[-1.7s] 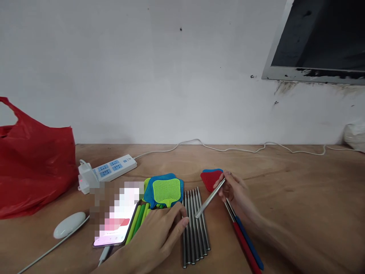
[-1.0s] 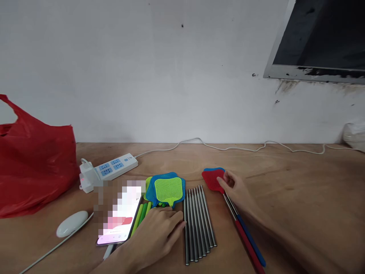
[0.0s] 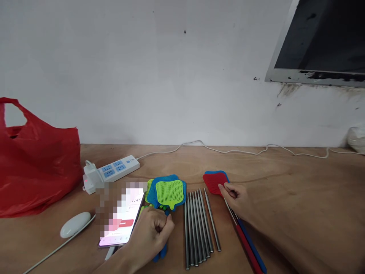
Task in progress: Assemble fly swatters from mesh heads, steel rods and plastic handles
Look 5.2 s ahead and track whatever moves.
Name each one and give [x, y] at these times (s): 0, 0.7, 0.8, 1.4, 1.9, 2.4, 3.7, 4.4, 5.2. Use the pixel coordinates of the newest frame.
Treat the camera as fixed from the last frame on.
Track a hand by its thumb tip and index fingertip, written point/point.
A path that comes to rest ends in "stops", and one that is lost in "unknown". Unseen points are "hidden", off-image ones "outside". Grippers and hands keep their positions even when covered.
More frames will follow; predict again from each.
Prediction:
red mesh swatter head: [215, 183] [215, 183] [215, 183] [224, 164] [236, 179] [233, 184] [236, 178] [244, 175] [232, 178]
red plastic handle: [249, 250] [249, 250] [249, 250] [250, 237] [188, 220] hidden [157, 265] [178, 226] [192, 221]
telescopic steel rod: [230, 211] [230, 211] [230, 211] [235, 194] [205, 204] [201, 212] [207, 209] [207, 202] [205, 204]
left hand: [171, 214]/[153, 233] [176, 216]/[158, 236] [176, 217]/[159, 237] [179, 217]/[164, 236] [188, 221]/[188, 230] [193, 225]/[189, 241] [200, 217]/[186, 241] [190, 222]/[183, 237] [200, 211]/[195, 232]
right hand: [220, 186]/[235, 198] [223, 197]/[232, 202] [223, 199]/[231, 203] [226, 177]/[228, 187] [216, 192]/[213, 195] [212, 199]/[209, 203] [211, 201]/[211, 204] [228, 180]/[222, 185] [216, 189]/[208, 195]

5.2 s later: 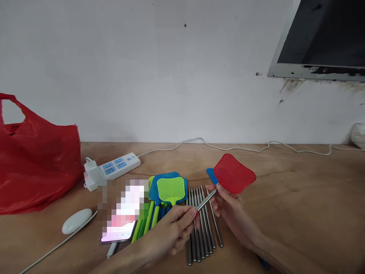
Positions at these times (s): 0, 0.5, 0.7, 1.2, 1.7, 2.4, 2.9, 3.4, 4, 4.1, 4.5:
red mesh swatter head: [234, 174] [237, 178] [236, 177] [239, 173] [236, 178] [237, 179] [239, 179] [237, 160] [227, 161] [225, 162] [216, 163]
red plastic handle: [194, 217] [194, 213] [194, 212] [194, 209] [197, 216] [194, 219] [197, 216] [187, 214] [178, 217] [178, 219] [177, 222]
telescopic steel rod: [207, 199] [207, 203] [207, 202] [210, 196] [209, 203] [208, 204] [208, 204] [226, 206] [227, 212] [228, 214] [241, 219]
left hand: [202, 207]/[197, 228] [201, 211]/[196, 232] [202, 210]/[197, 232] [198, 209]/[194, 228] [202, 214]/[190, 242] [199, 214]/[192, 241] [204, 213]/[195, 236] [191, 215]/[182, 233] [181, 218]/[181, 200] [181, 225]/[181, 206] [174, 224]/[176, 220]
right hand: [218, 185]/[209, 191] [225, 183]/[217, 186] [225, 181]/[215, 186] [226, 177]/[216, 182] [220, 188]/[216, 192] [221, 187]/[211, 190] [213, 193]/[208, 200] [230, 175]/[225, 182] [223, 177]/[220, 186] [223, 177]/[219, 187] [224, 178]/[219, 189]

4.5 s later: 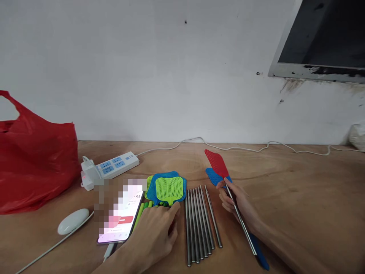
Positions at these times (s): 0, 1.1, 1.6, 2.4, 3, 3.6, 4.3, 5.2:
red mesh swatter head: [216, 163] [183, 196] [190, 214] [173, 186] [180, 185] [183, 181] stops
red plastic handle: [176, 222] [171, 234] stops
telescopic steel rod: [241, 219] [233, 221] [238, 228] [245, 219] [213, 199] [202, 200] [199, 208] [203, 215]
left hand: [172, 224]/[175, 220] [175, 186]/[174, 194] [183, 195]/[183, 197] [163, 187]/[168, 184] [174, 192]/[179, 191] [186, 210]/[186, 220] [170, 221]/[167, 236] [181, 224]/[176, 236]
right hand: [224, 178]/[219, 189] [210, 209]/[229, 225] [206, 204]/[211, 209] [223, 180]/[221, 192] [226, 179]/[222, 186] [211, 196]/[212, 201] [231, 193]/[233, 205] [227, 209]/[234, 228]

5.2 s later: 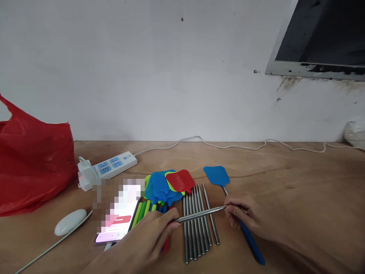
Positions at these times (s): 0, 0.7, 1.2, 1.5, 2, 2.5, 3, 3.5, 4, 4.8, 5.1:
blue mesh swatter head: [216, 176] [216, 176] [216, 176] [216, 176] [216, 176] [216, 176] [216, 176] [216, 176] [216, 176] [215, 175] [214, 167]
telescopic steel rod: [200, 214] [199, 205] [200, 205] [201, 206] [201, 205] [200, 206] [202, 206] [204, 206] [234, 216] [211, 214] [211, 214]
telescopic steel rod: [226, 193] [226, 193] [226, 193] [226, 193] [226, 193] [226, 193] [226, 193] [226, 193] [226, 193] [231, 202] [232, 199]
left hand: [178, 223]/[174, 235] [186, 215]/[182, 226] [184, 216]/[181, 227] [183, 216]/[180, 227] [184, 217]/[180, 228] [184, 217]/[182, 228] [184, 216]/[180, 233] [187, 220]/[182, 237] [183, 222]/[183, 232] stops
right hand: [224, 208]/[231, 226] [217, 192]/[215, 206] [218, 193]/[216, 206] [218, 191]/[217, 207] [217, 191]/[217, 208] [218, 192]/[217, 208] [218, 192]/[222, 211] [220, 192]/[218, 207] [222, 179]/[219, 177] [225, 192]/[233, 198] [225, 188]/[228, 193]

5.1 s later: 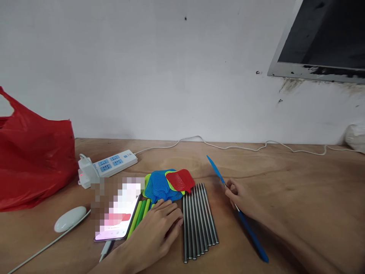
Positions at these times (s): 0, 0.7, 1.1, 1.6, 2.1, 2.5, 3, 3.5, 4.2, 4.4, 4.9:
blue mesh swatter head: [214, 167] [240, 175] [240, 181] [239, 191] [249, 170] [250, 174] [236, 185] [246, 190] [244, 170] [241, 170] [230, 164]
blue plastic handle: [253, 237] [190, 214] [181, 224] [180, 234] [175, 226] [176, 220] [179, 222] [190, 225] [170, 222] [174, 233] [174, 233]
telescopic steel rod: [233, 199] [213, 193] [206, 203] [202, 217] [208, 202] [210, 197] [203, 206] [206, 213] [214, 207] [214, 210] [238, 221]
left hand: [181, 220]/[181, 230] [185, 219]/[186, 224] [188, 222]/[184, 233] [191, 231]/[186, 243] [188, 224]/[182, 236] [183, 220]/[184, 223] [187, 221]/[185, 229] [191, 226]/[187, 240] [179, 204]/[179, 196] [181, 211]/[180, 202] [180, 220]/[180, 216]
right hand: [225, 188]/[228, 193] [223, 184]/[220, 186] [218, 193]/[216, 196] [217, 202]/[215, 203] [233, 180]/[231, 182] [234, 180]/[229, 183] [218, 194]/[208, 201] [216, 202]/[209, 208] [226, 183]/[222, 192] [224, 184]/[220, 192] [229, 181]/[229, 197]

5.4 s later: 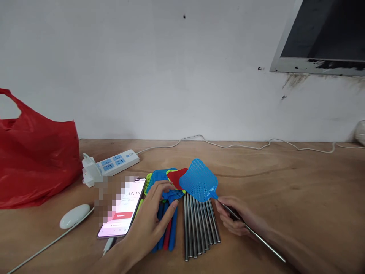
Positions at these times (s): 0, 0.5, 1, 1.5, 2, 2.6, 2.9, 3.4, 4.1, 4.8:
blue mesh swatter head: [198, 180] [187, 200] [171, 185] [192, 217] [194, 198] [167, 184] stops
telescopic steel rod: [251, 231] [242, 235] [222, 209] [245, 227] [244, 223] [244, 221] [243, 217] [229, 208] [214, 208] [214, 208]
left hand: [175, 201]/[176, 191] [177, 203]/[175, 190] [168, 187]/[161, 181] [183, 207]/[170, 201] [186, 219]/[187, 206] [162, 188]/[162, 183] [166, 192]/[167, 186] [176, 205]/[180, 208] [179, 215]/[184, 218] [180, 225]/[190, 216]
right hand: [218, 196]/[226, 215] [213, 215]/[230, 238] [212, 206]/[224, 222] [213, 200]/[210, 214] [215, 193]/[208, 202] [219, 188]/[215, 200] [223, 183]/[231, 202] [218, 185]/[219, 186] [216, 193]/[217, 198] [216, 203]/[208, 182]

